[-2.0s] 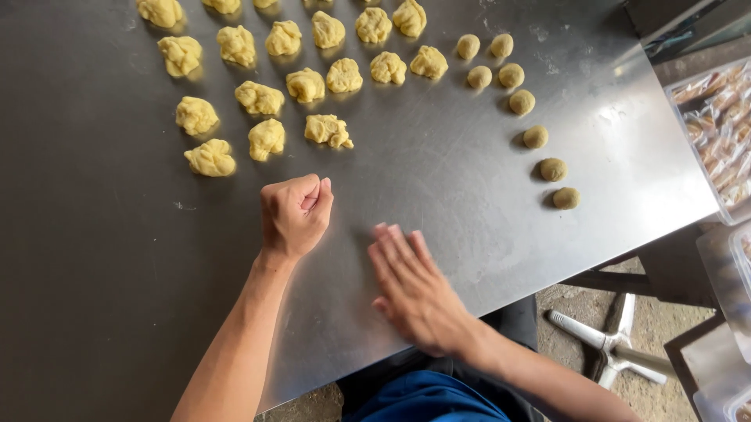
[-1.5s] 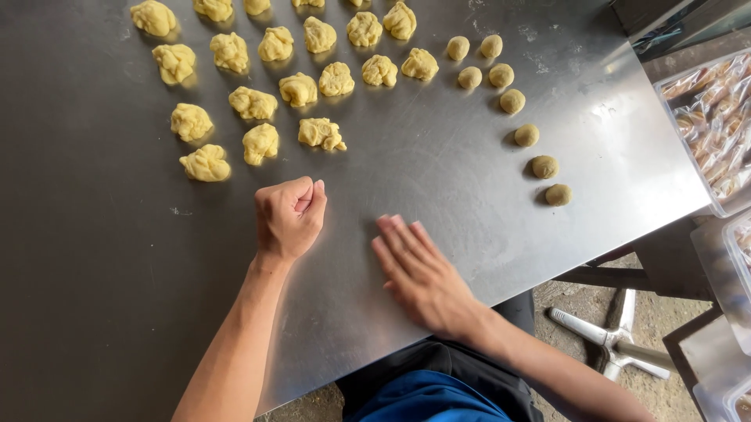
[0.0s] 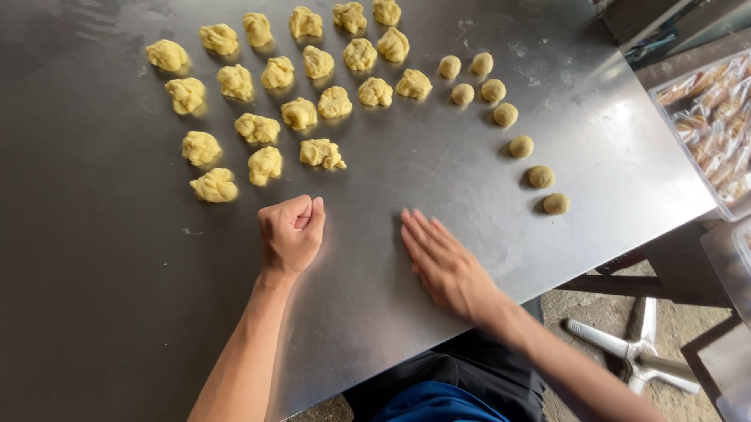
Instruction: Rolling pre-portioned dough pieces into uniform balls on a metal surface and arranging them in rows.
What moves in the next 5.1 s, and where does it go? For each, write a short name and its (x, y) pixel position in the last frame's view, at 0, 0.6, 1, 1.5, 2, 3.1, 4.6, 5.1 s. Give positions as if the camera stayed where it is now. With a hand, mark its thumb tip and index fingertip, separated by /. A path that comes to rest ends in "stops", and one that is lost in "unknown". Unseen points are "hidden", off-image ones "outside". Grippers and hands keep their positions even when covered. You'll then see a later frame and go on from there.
right hand: (410, 266)/(397, 233) (383, 300)/(368, 261) (395, 269)/(383, 230) (396, 264)/(383, 224) (393, 253)/(383, 211) (388, 233)/(379, 194) (327, 271)/(309, 236) (340, 285)/(323, 243)

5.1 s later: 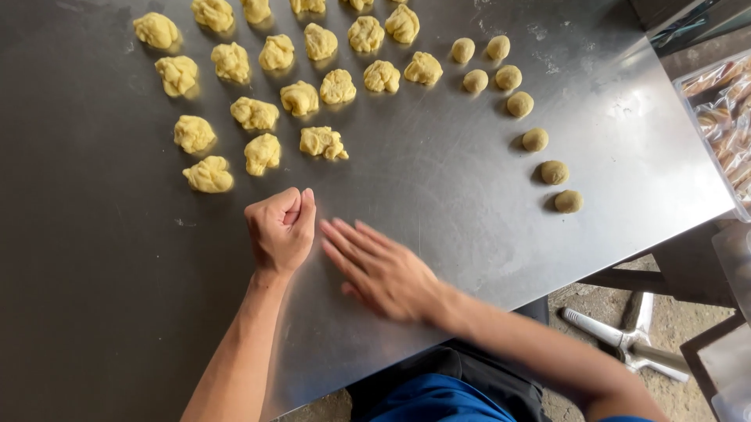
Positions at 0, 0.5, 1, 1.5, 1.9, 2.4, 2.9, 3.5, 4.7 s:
right hand: (339, 289)/(322, 243) (357, 311)/(340, 264) (368, 315)/(354, 261) (393, 291)/(388, 239) (378, 232)/(361, 188) (339, 245)/(325, 187) (343, 279)/(335, 221) (341, 265)/(327, 211) (366, 226)/(356, 183)

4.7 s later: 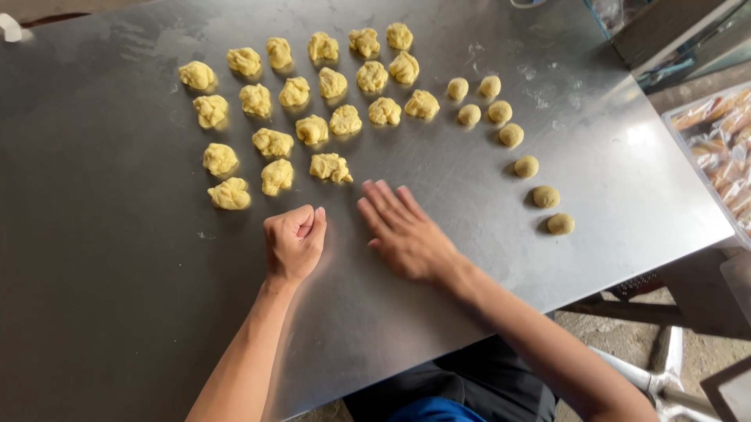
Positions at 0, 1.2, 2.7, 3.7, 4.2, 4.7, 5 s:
right hand: (367, 241)/(358, 202) (385, 244)/(378, 197) (353, 313)/(338, 264) (412, 279)/(406, 238) (405, 268)/(404, 220) (370, 238)/(365, 191) (380, 319)/(373, 271)

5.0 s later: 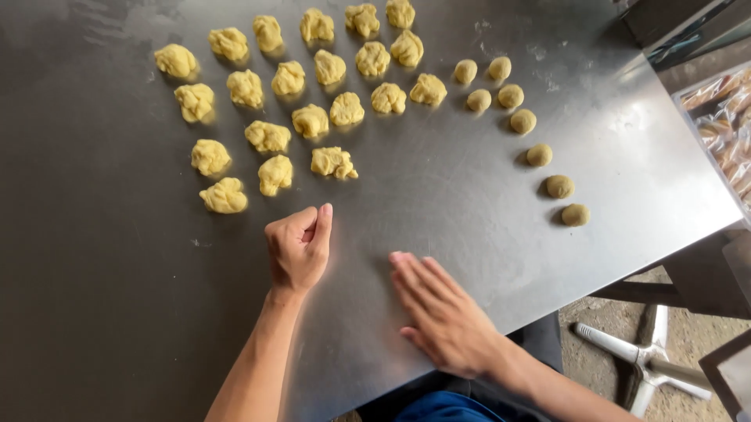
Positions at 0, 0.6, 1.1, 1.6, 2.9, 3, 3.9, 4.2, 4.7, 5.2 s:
right hand: (399, 329)/(389, 277) (419, 319)/(407, 269) (422, 252)/(414, 207) (427, 273)/(414, 226) (391, 300)/(377, 267) (365, 273)/(349, 241) (427, 300)/(413, 263) (377, 243)/(366, 203) (361, 244)/(348, 206) (351, 276)/(336, 237)

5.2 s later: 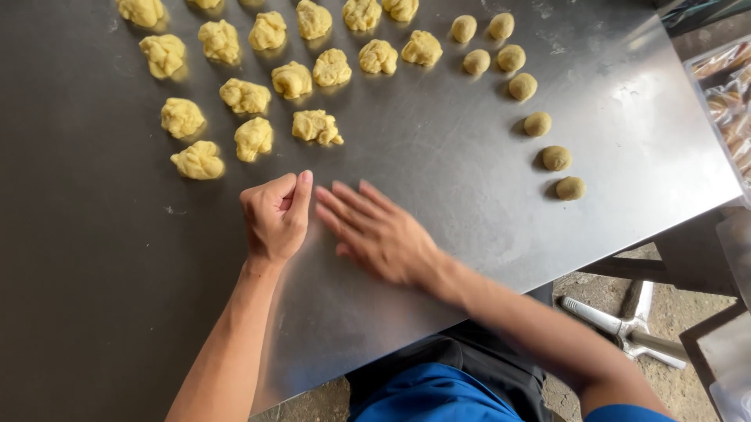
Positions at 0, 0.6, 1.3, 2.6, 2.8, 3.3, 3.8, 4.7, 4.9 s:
right hand: (333, 248)/(317, 207) (349, 256)/(330, 216) (356, 215)/(348, 164) (364, 207)/(363, 152) (422, 227)/(414, 181) (388, 191)/(390, 139) (357, 224)/(352, 171) (432, 238)/(423, 198) (382, 280)/(373, 231)

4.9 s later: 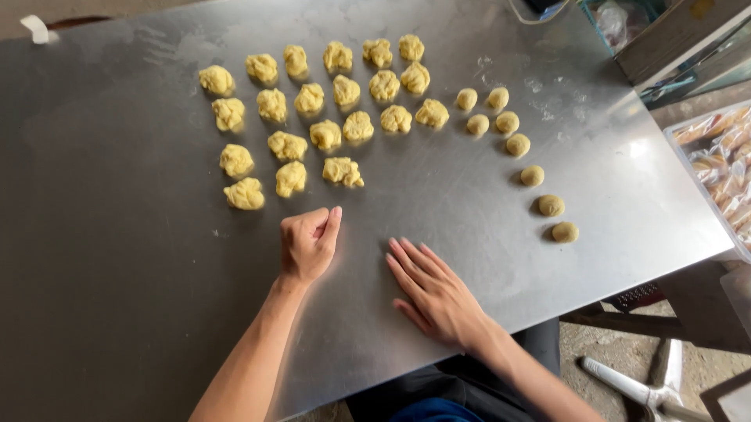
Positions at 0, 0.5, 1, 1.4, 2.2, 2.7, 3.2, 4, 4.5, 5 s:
left hand: (335, 208)/(316, 243) (346, 215)/(324, 250) (347, 217)/(325, 249) (342, 219)/(324, 248) (376, 219)/(357, 247) (372, 215)/(354, 246) (362, 208)/(347, 243) (369, 211)/(351, 245) (366, 214)/(352, 248) (363, 214)/(348, 249)
right hand: (392, 303)/(385, 258) (433, 284)/(420, 249) (433, 254)/(426, 217) (385, 252)/(369, 218) (431, 245)/(420, 211) (406, 237)/(395, 202) (389, 236)/(379, 197) (431, 248)/(428, 207) (421, 225)/(417, 190) (408, 208)/(406, 174)

